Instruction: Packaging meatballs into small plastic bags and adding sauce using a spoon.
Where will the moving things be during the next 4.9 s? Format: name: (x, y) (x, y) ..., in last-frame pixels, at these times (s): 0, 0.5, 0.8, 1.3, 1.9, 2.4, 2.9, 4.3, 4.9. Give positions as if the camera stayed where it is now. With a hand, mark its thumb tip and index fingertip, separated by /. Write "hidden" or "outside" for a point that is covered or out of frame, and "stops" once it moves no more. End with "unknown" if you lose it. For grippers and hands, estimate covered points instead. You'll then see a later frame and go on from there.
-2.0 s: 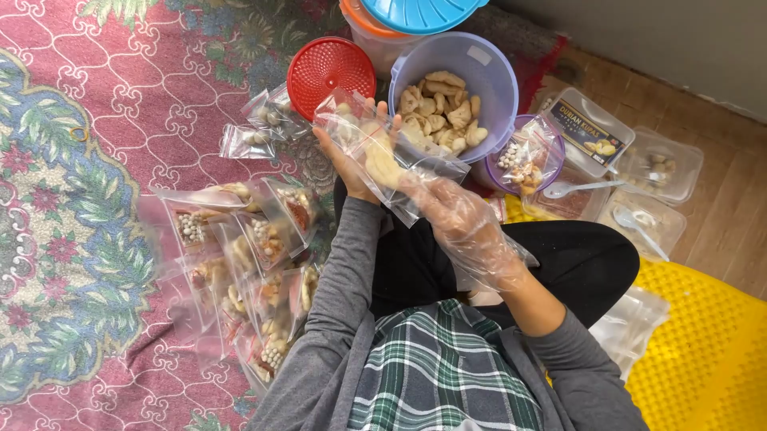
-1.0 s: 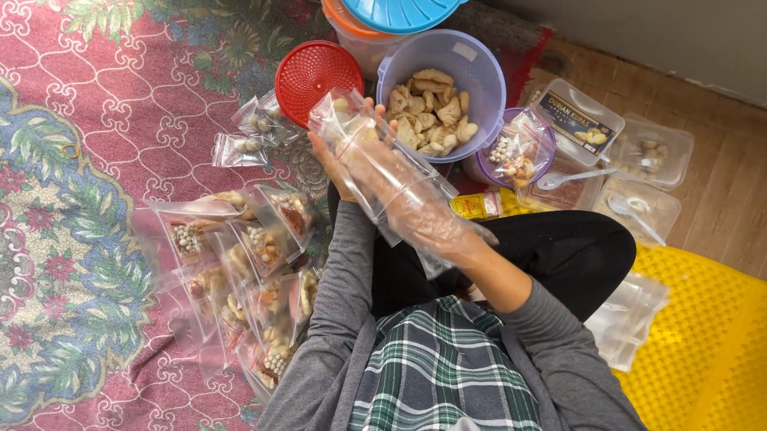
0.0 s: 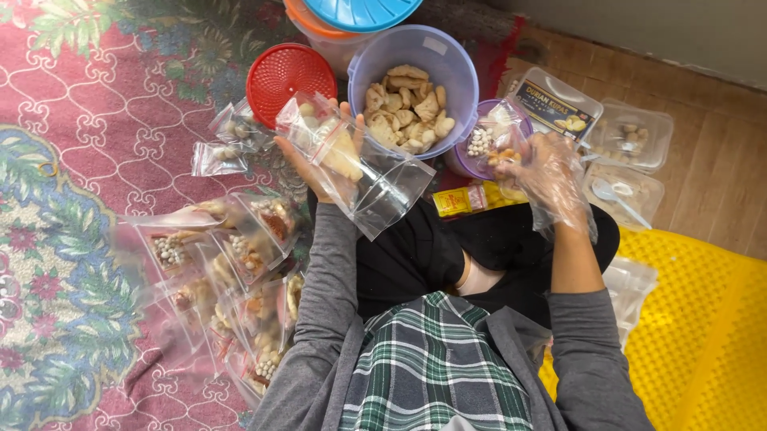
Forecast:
clear zip pouch: (352, 164) (360, 163) (359, 167) (359, 169) (348, 162) (351, 164) (357, 163) (320, 159) (296, 184)
small sachet of orange crackers: (507, 158) (458, 228) (413, 215) (363, 183) (330, 161) hidden hidden hidden hidden
blue round lid: (358, 7) (358, 7) (358, 7) (358, 7) (358, 7) (358, 7) (358, 7) (444, 70) (412, 92)
left hand: (274, 139)/(311, 104) (280, 140)/(315, 106) (279, 143)/(313, 106) (289, 144)/(323, 107) (292, 144)/(323, 116) (291, 136)/(324, 107) (295, 136)/(327, 104) (254, 143)/(281, 102) (238, 178)/(269, 124)
right hand: (497, 173)/(526, 164) (472, 227)/(484, 195) (431, 219)/(427, 201) (392, 232)/(372, 191) (371, 216)/(344, 172) (388, 207)/(341, 197) (348, 138)/(339, 103) (489, 29)/(485, 12) (447, 54)/(453, 25)

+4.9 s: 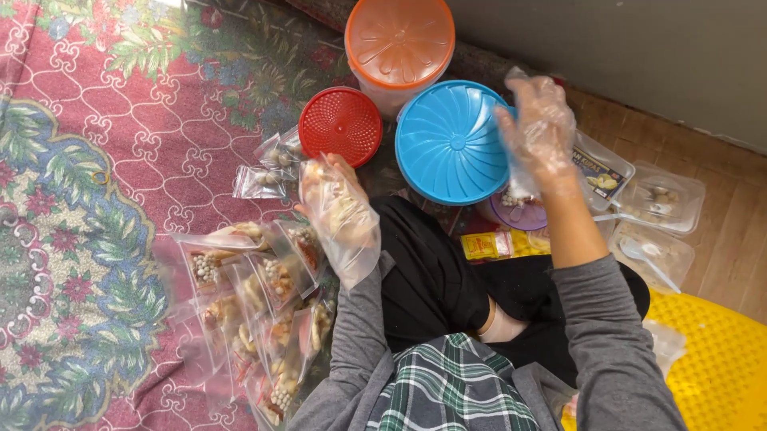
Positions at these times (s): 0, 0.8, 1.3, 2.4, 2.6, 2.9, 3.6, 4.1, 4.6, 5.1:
clear zip pouch: (343, 219) (307, 247) (377, 243) (366, 235) (370, 219) (371, 198) (374, 202) (387, 213) (398, 234) (395, 234)
red round lid: (340, 127) (336, 138) (460, 139) stops
handful of small brown fried balls: hidden hidden hidden (306, 107) (345, 118) (439, 184) (445, 246) (391, 209) (409, 225) (400, 225)
left hand: (292, 209)/(324, 162) (281, 219)/(315, 178) (303, 212)/(351, 172) (297, 206)/(343, 164) (293, 204)/(331, 160) (299, 200)/(330, 165) (301, 203)/(343, 168) (308, 209)/(354, 172) (326, 215)/(368, 176) (324, 212)/(361, 175)
right hand: (496, 113)/(504, 88) (359, 163)/(362, 152) (432, 194)/(451, 172) (311, 117)/(293, 99) (348, 119)/(333, 92) (441, 188)/(437, 147) (442, 251)/(454, 239) (435, 268)/(436, 257) (455, 290)/(399, 276) (428, 283)/(378, 271)

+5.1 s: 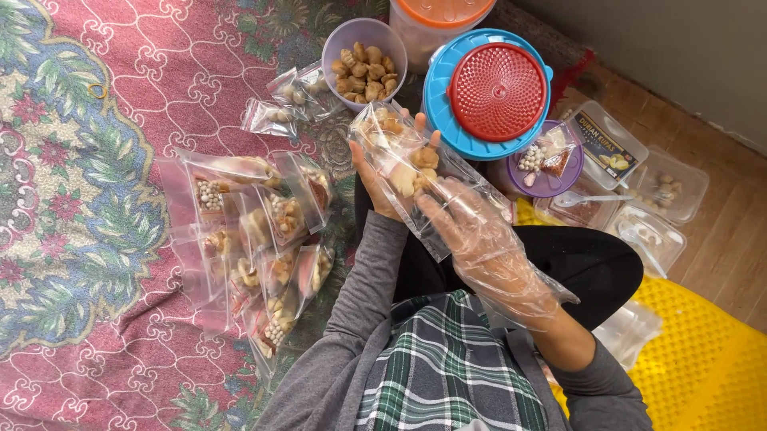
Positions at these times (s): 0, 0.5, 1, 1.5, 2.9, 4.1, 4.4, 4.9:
clear zip pouch: (417, 176) (419, 179) (419, 180) (388, 166) (362, 176) (367, 176) (367, 174) (373, 134)
red round lid: (499, 92) (499, 92) (499, 92) (499, 92) (488, 75) (355, 57) stops
orange round lid: (443, 5) (443, 5) (443, 5) (443, 5) (443, 5) outside outside (489, 99)
handful of small brown fried balls: (424, 166) (422, 168) (427, 172) (385, 146) hidden hidden hidden hidden
left hand: (349, 141)/(389, 111) (354, 145)/(393, 114) (357, 140)/(397, 110) (324, 137)/(362, 103) (302, 154)/(336, 110) (299, 151)/(337, 110) (298, 148)/(340, 106) (313, 128)/(342, 85)
right hand: (460, 213)/(413, 193) (442, 214)/(419, 194) (448, 234)/(423, 213) (470, 240)/(446, 227) (519, 41)/(512, 16) (419, 18)/outside outside (465, 140)/(476, 133)

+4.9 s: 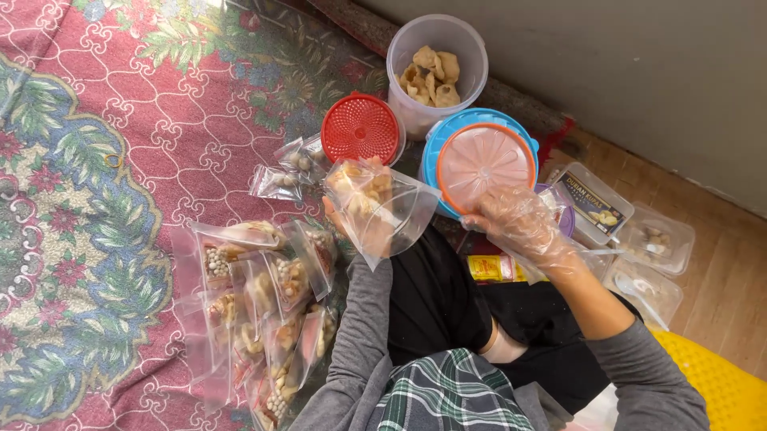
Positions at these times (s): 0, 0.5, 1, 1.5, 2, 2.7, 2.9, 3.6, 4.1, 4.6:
clear zip pouch: (380, 206) (396, 205) (390, 201) (383, 204) (438, 259) (487, 295) (492, 295) (487, 285) (485, 282) (491, 290)
pale fried dumpling: hidden hidden (436, 58) (490, 143) (520, 338) (531, 343) (548, 347) (522, 321) (516, 312) (500, 294)
left hand: (323, 202)/(351, 163) (330, 185)/(374, 151) (329, 179)/(372, 148) (330, 189)/(364, 157) (373, 236)/(405, 206) (439, 255)/(464, 226) (442, 253)/(469, 225) (433, 248)/(464, 213) (433, 247)/(468, 220) (439, 245)/(473, 216)
right hand: (466, 214)/(476, 207) (451, 78)/(447, 46) (450, 61)/(446, 57) (510, 155)/(503, 160) (531, 356)/(526, 360) (549, 385)/(543, 384) (553, 379)/(553, 379) (534, 365)/(520, 341) (539, 357)/(512, 339) (518, 352)/(499, 331)

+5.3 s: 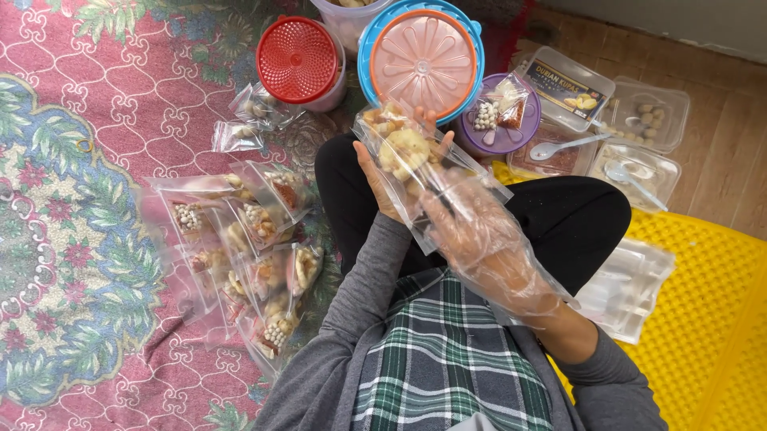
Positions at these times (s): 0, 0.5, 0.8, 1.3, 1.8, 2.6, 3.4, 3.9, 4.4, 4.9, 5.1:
clear zip pouch: (424, 175) (418, 171) (426, 175) (417, 168) (400, 159) (320, 127) (325, 121) (328, 115) (330, 118) (326, 132) (334, 133)
orange round lid: (423, 65) (423, 65) (423, 65) (423, 65) (423, 65) (424, 63) outside outside outside stops
pale fried dumpling: (404, 152) (398, 152) (407, 160) (395, 149) (381, 140) (299, 115) (302, 107) (306, 102) (307, 105) (306, 116) (314, 116)
left hand: (355, 138)/(399, 109) (347, 138)/(396, 108) (356, 143)/(405, 110) (352, 136)/(386, 101) (338, 134)/(381, 100) (253, 129)/(290, 84) (259, 116)/(299, 73) (261, 109)/(302, 67) (265, 112)/(296, 69) (265, 125)/(302, 83) (269, 127)/(308, 87)
right hand: (427, 221)/(413, 189) (449, 239)/(422, 210) (457, 224)/(409, 200) (444, 222)/(408, 197) (407, 199)/(379, 178) (394, 112)/(406, 105) outside outside (345, 2)/outside (476, 119)/(465, 106) (497, 111)/(493, 86)

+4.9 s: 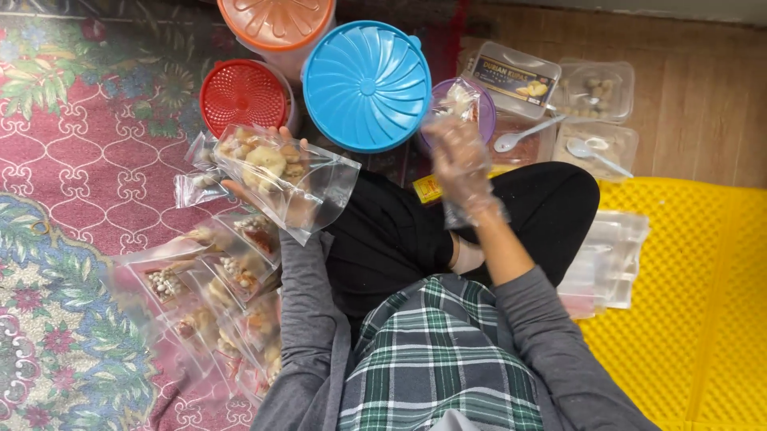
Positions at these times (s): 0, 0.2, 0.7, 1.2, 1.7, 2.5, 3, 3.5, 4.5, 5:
clear zip pouch: (288, 177) (296, 179) (332, 193) (415, 195) (409, 214) (400, 211) (400, 207) (400, 208) (371, 201) (353, 200)
pale fried dumpling: (264, 166) (272, 167) (302, 186) (397, 179) (391, 198) (384, 197) (380, 192) (379, 191) (350, 182) (329, 179)
small sachet of white balls: (445, 114) (445, 114) (448, 126) (475, 213) (420, 250) (409, 249) (386, 231) (386, 231) hidden hidden
left hand: (224, 185)/(253, 134) (227, 188)/(259, 140) (256, 205)/(301, 158) (352, 185)/(378, 155) (355, 197)/(379, 163) (347, 196)/(369, 153) (341, 191)/(381, 154) (341, 191)/(375, 152) (306, 188)/(341, 150) (286, 187)/(321, 143)
right hand: (434, 139)/(420, 130) (452, 125)/(443, 102) (447, 137)/(458, 130) (481, 233)/(488, 233) (428, 266)/(424, 245) (417, 266)/(412, 272) (403, 255)/(394, 237) (414, 264)/(382, 243) (434, 294)/(403, 290) (474, 91)/(480, 81)

